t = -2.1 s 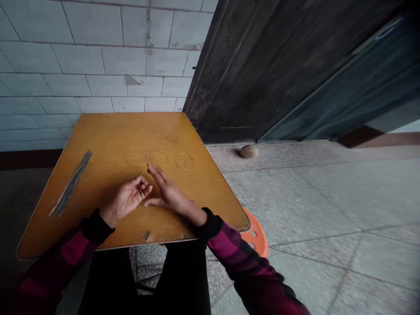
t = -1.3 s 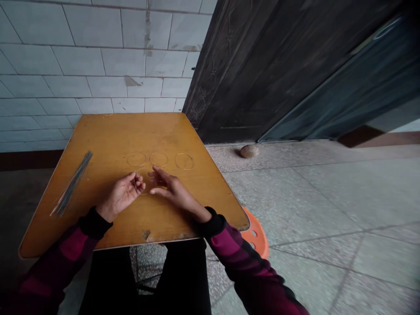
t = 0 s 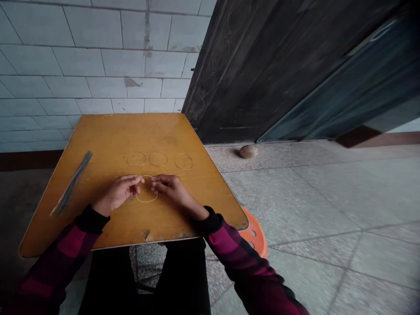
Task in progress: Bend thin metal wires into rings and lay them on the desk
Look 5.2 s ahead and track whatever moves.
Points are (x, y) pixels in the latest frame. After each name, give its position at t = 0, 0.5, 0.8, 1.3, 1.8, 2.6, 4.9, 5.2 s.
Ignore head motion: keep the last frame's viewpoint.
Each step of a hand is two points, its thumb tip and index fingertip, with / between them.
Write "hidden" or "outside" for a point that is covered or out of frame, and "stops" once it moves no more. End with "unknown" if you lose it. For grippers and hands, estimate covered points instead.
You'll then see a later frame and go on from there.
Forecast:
thin metal wire ring: (146, 189) (147, 198) (143, 193) (145, 194) (145, 192) (143, 196) (153, 181) (153, 181)
thin metal wire: hidden hidden hidden hidden hidden hidden (98, 147) (151, 169)
left hand: (140, 179)/(143, 182) (147, 185)/(146, 192) (144, 179)/(145, 187) (142, 175)/(142, 186) (135, 170)/(151, 176) (137, 172)/(154, 181) (83, 170)/(88, 171) (141, 178)/(148, 175)
right hand: (152, 183)/(149, 182) (152, 187)/(148, 189) (153, 183)/(157, 189) (153, 183)/(157, 190) (156, 178)/(157, 184) (150, 186)/(151, 189) (168, 168)/(165, 170) (163, 172)/(157, 166)

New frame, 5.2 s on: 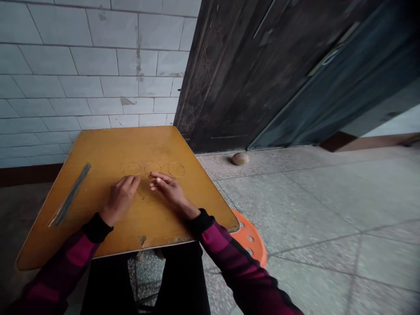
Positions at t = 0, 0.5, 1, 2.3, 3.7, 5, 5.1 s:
thin metal wire: (146, 178) (157, 172) (147, 177) (137, 190) (148, 191) (145, 204) (145, 204)
left hand: (137, 185)/(144, 183) (138, 182)/(141, 180) (126, 175)/(128, 174) (127, 177)/(128, 177) (134, 188)/(136, 191) (143, 196)/(140, 206) (143, 198)/(138, 208)
right hand: (157, 179)/(151, 174) (163, 172)/(163, 169) (159, 175)/(159, 171) (155, 204)/(148, 199) (168, 181)/(164, 197) (153, 194)/(159, 211) (153, 195)/(160, 211)

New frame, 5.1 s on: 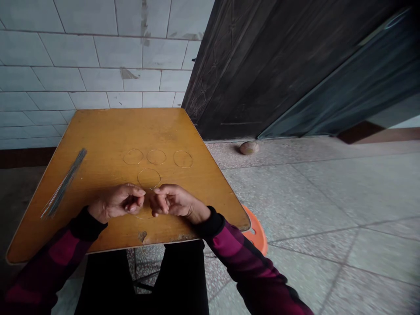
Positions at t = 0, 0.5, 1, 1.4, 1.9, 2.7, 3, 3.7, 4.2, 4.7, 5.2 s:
thin metal wire: (146, 199) (144, 207) (142, 211) (142, 209) (141, 206) (146, 188) (146, 188) (146, 187) (147, 197) (147, 196) (143, 175)
left hand: (144, 192)/(137, 204) (145, 195)/(141, 206) (144, 198)/(146, 204) (143, 197)/(143, 201) (143, 194)/(144, 197) (140, 182)/(140, 178) (140, 183)/(140, 178) (131, 178)/(130, 176) (136, 187)/(136, 184) (136, 187)/(136, 184) (132, 173)/(130, 175)
right hand: (155, 189)/(163, 208) (152, 190)/(165, 209) (152, 195)/(163, 210) (150, 195)/(147, 202) (151, 191)/(148, 196) (138, 204)/(139, 172) (140, 204)/(139, 175) (145, 207)/(151, 164) (148, 221)/(141, 177) (146, 220)/(139, 177) (142, 201)/(154, 163)

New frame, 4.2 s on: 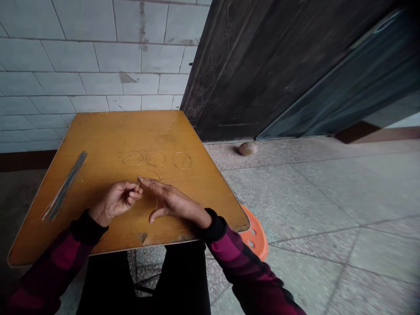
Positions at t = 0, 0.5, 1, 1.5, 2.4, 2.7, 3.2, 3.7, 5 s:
thin metal wire: (147, 199) (148, 197) (142, 177) (146, 181) (146, 183) (144, 184) (143, 187) (147, 188) (145, 190)
left hand: (136, 188)/(136, 186) (136, 189)/(136, 186) (132, 175)/(130, 177) (137, 178)/(136, 181) (133, 180)/(135, 182) (133, 179)/(134, 181) (133, 182)/(132, 183) (139, 185)/(137, 189) (136, 180)/(135, 184)
right hand: (149, 222)/(140, 178) (146, 221)/(139, 179) (142, 203)/(153, 164) (142, 200)/(155, 162) (144, 202)/(151, 166) (143, 203)/(149, 168) (142, 205)/(147, 171) (141, 211)/(144, 169) (143, 211)/(143, 172)

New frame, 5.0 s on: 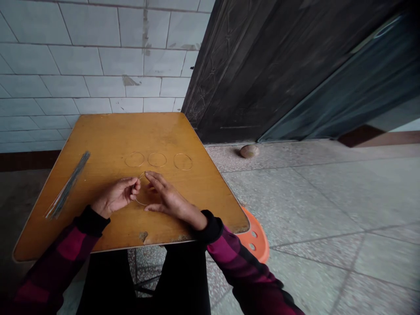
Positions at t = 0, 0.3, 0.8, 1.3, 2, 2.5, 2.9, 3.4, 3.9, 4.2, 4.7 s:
thin metal wire: (146, 190) (148, 184) (149, 186) (145, 192) (141, 204) (144, 199) (144, 199) (143, 195) (146, 187) (145, 187) (143, 188)
left hand: (138, 180)/(137, 183) (138, 177)/(140, 181) (140, 178)/(141, 183) (138, 183)/(140, 188) (144, 195)/(143, 202) (133, 182)/(157, 193) (139, 185)/(156, 194) (132, 181)/(152, 182) (141, 205)/(151, 172) (140, 198)/(152, 175) (139, 194)/(151, 175)
right hand: (144, 210)/(145, 172) (146, 201)/(151, 167) (143, 204)/(148, 169) (141, 215)/(141, 177) (149, 195)/(144, 197) (155, 188)/(155, 191) (155, 189)/(154, 192) (154, 186)/(154, 191) stops

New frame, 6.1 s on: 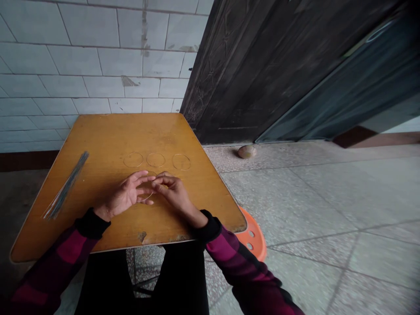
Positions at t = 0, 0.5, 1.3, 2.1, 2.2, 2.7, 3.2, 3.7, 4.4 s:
thin metal wire: (142, 188) (140, 180) (139, 174) (142, 186) (142, 187) (140, 196) (141, 187) stops
left hand: (129, 179)/(147, 173) (132, 176)/(145, 177) (136, 178)/(146, 186) (137, 180)/(140, 179) (138, 181)/(142, 181) (143, 186)/(146, 189) (150, 195)/(142, 169) (145, 192)/(143, 172) (143, 192)/(146, 173)
right hand: (152, 183)/(152, 188) (153, 181)/(153, 184) (152, 184)/(151, 184) (150, 192)/(147, 190) (150, 190)/(148, 189) (151, 189)/(147, 191) (151, 183)/(148, 184) (148, 188)/(146, 189) (149, 190)/(146, 190)

